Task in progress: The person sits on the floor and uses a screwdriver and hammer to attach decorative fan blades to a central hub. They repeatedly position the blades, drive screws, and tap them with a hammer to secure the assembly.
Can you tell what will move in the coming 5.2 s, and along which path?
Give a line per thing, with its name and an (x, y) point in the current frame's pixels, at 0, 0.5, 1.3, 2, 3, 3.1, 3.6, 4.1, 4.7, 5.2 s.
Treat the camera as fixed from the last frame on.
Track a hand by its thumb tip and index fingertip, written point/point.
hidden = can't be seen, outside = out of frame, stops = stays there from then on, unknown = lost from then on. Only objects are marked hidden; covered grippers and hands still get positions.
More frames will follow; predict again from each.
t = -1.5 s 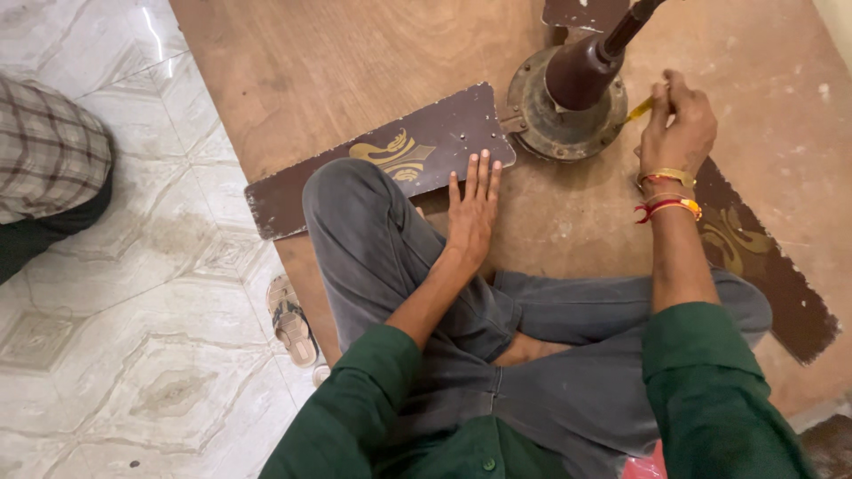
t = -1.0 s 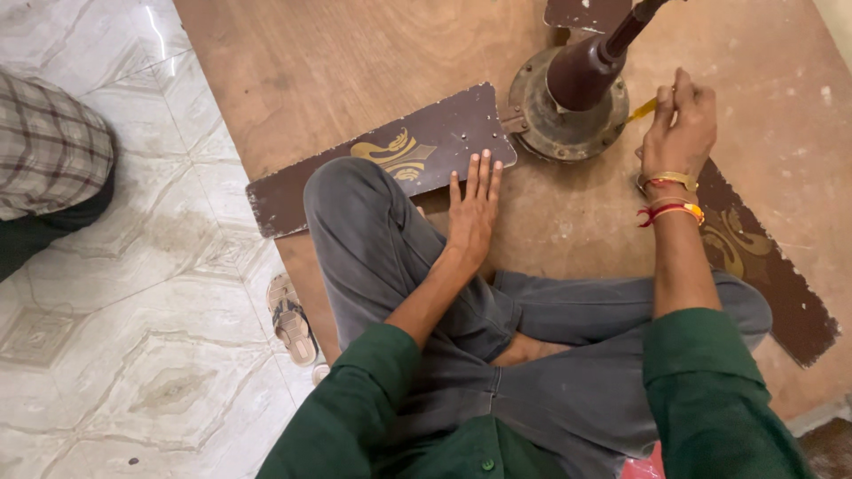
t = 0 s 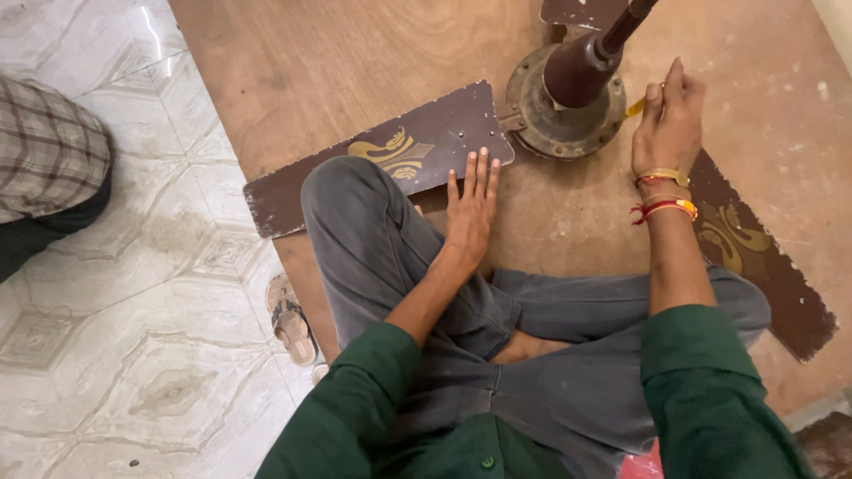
yellow screwdriver: (639, 106) (643, 103) (634, 105) (633, 114) (639, 110) (638, 110) (636, 114) (629, 117) (625, 124) (627, 131)
right hand: (654, 93)/(664, 68) (664, 94)/(666, 72) (633, 93)/(646, 91) (646, 96)/(661, 83) (661, 85)/(669, 83) (654, 87)/(658, 84) (648, 109)/(658, 108) (633, 106)/(655, 121) (628, 106)/(643, 120) (638, 115)/(654, 135)

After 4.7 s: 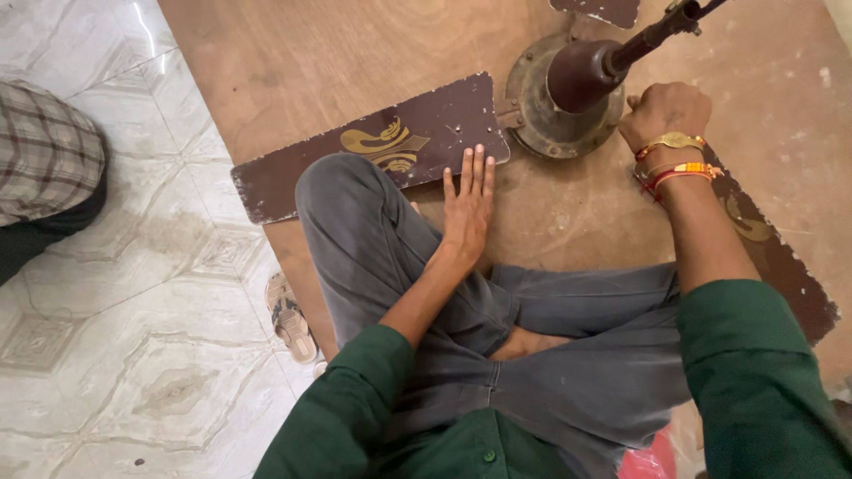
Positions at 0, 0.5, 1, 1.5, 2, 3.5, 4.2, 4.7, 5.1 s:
yellow screwdriver: (630, 117) (631, 125) (623, 195) (644, 211) (646, 220) (652, 155) (608, 218) (669, 256) (675, 255)
brown ceiling fan with rod and two attached blades: (564, 97) (568, 97) (570, 108) (648, 165) (656, 172) (648, 147) (654, 151) (654, 174) (645, 198)
left hand: (481, 197)/(489, 157) (478, 191)/(488, 151) (481, 209)/(489, 164) (642, 159)/(588, 74) (760, 40)/(724, 5) (693, 135)/(711, 111) (700, 94)/(705, 72) (682, 122)/(690, 86) (672, 157)/(692, 115)
right hand: (633, 99)/(649, 113) (643, 108)/(659, 129) (634, 210)/(617, 217) (629, 217)/(624, 218) (624, 206)/(612, 213) (638, 144)/(630, 172) (601, 199)/(585, 217) (663, 233)/(640, 245) (665, 227)/(648, 245)

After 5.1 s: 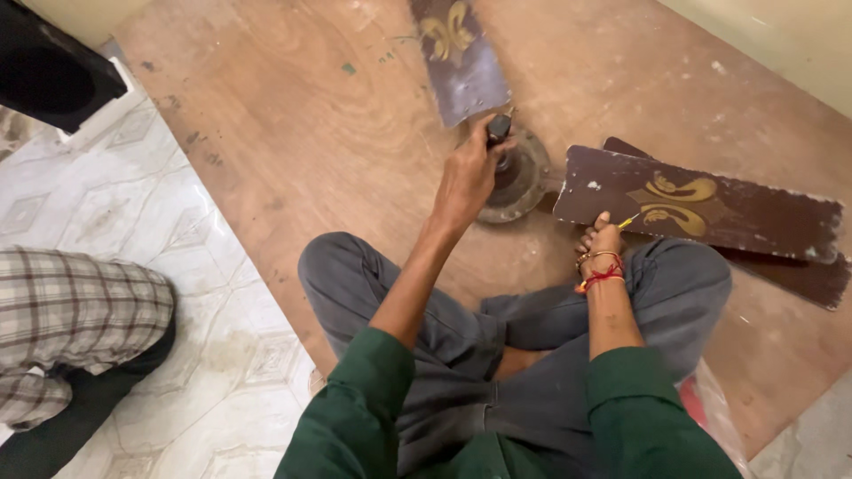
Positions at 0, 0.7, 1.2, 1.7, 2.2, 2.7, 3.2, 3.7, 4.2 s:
yellow screwdriver: (623, 225) (571, 242) (536, 209) (533, 195) (527, 195) (524, 192) (518, 193) (512, 194) (511, 194)
brown ceiling fan with rod and two attached blades: (502, 173) (455, 195) (444, 192) (445, 190) (452, 189) stops
left hand: (501, 141)/(496, 113) (483, 153)/(471, 127) (466, 167)/(458, 129) (470, 163)/(460, 128) stops
right hand: (606, 206)/(597, 224) (567, 230)/(563, 240) (535, 208)/(546, 197) (546, 189)/(559, 174) (541, 192)/(547, 173) (538, 188)/(541, 170) (528, 186)/(537, 168) (519, 188)/(519, 180) (519, 185)/(517, 182)

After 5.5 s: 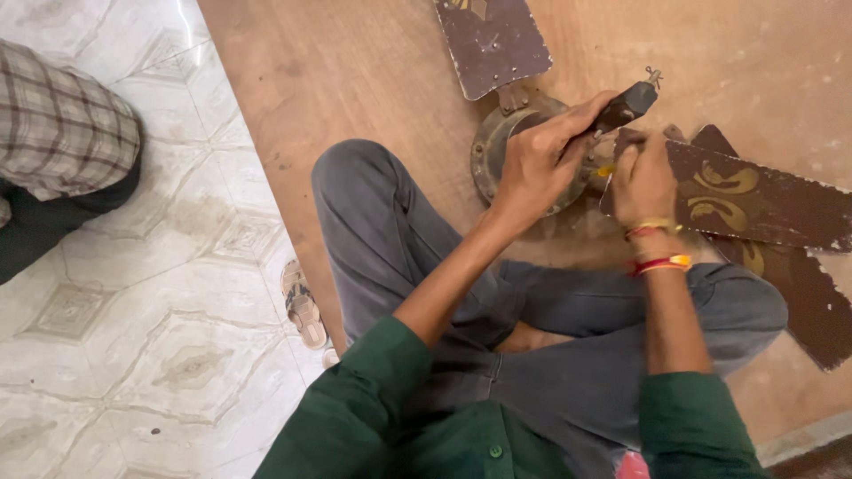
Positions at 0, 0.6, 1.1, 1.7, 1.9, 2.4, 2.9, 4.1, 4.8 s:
yellow screwdriver: (606, 170) hidden hidden hidden hidden (622, 159) (616, 161) hidden (597, 153)
brown ceiling fan with rod and two attached blades: (532, 156) (531, 160) (524, 157) (524, 158) (525, 160) (524, 160) (524, 159) (522, 165) (519, 170)
right hand: (627, 157)/(634, 157) (595, 168)/(611, 178) (595, 156)/(615, 173) (601, 185)/(610, 186) (611, 170)/(618, 160) (624, 157)/(631, 151) (617, 160)/(627, 153) (609, 168)/(609, 160) (594, 170)/(609, 137)

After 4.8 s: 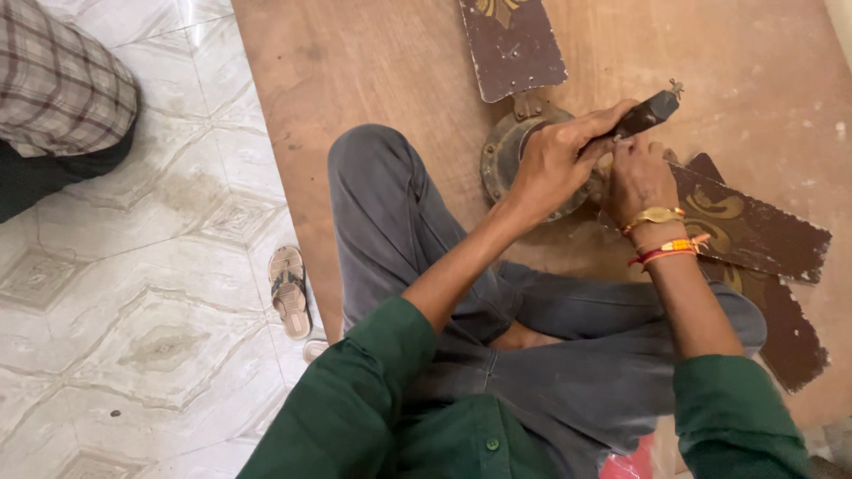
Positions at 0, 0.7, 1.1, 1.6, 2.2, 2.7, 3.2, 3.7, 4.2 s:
yellow screwdriver: (606, 162) (612, 167) (619, 169) (631, 182) (635, 181) (635, 184) (646, 183) (656, 186) (652, 214)
brown ceiling fan with rod and two attached blades: (539, 164) (546, 164) (554, 165) (578, 170) (584, 176) (587, 176) (588, 174) (587, 172) (595, 174)
left hand: (609, 141)/(627, 97) (605, 144)/(625, 105) (607, 149)/(629, 105) (618, 154)/(633, 113) (616, 155)/(630, 129) (622, 157)/(635, 127) stops
right hand: (601, 178)/(619, 148) (625, 154)/(639, 136) (636, 162)/(656, 146) (643, 186)/(660, 169) (631, 187)/(653, 168) (636, 186)/(659, 168) (657, 189)/(677, 169) (654, 187)/(658, 170) (598, 179)/(602, 173)

